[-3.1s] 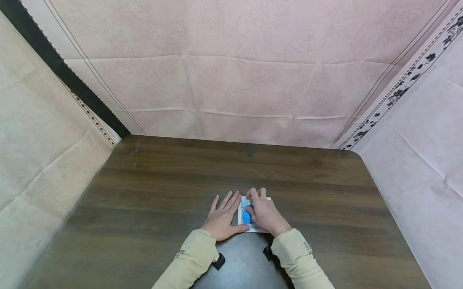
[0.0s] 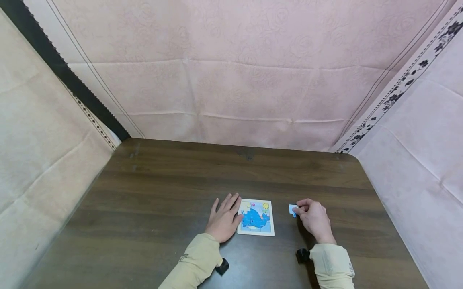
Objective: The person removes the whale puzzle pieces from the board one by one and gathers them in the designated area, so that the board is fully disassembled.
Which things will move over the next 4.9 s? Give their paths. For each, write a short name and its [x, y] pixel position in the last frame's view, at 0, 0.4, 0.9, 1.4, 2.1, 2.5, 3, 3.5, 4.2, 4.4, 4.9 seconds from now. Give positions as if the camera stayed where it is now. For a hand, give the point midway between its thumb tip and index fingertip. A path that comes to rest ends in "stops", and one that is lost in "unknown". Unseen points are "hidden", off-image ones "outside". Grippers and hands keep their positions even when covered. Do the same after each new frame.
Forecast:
right hand: [295, 208] [294, 208] [294, 208] [292, 201] [258, 202] [249, 206] stops

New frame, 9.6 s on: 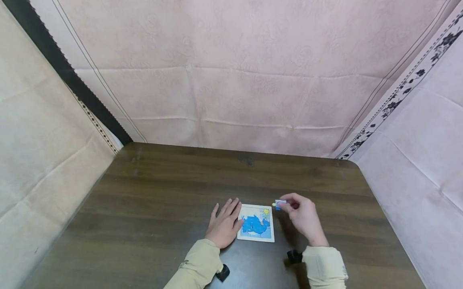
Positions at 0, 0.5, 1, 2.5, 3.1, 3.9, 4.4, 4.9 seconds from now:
blue edge puzzle piece with pink spot: [280, 205] [307, 213] [309, 217] stops
right hand: [278, 204] [304, 210] [307, 214] [309, 215] [309, 215] [308, 211] [290, 206] [266, 212]

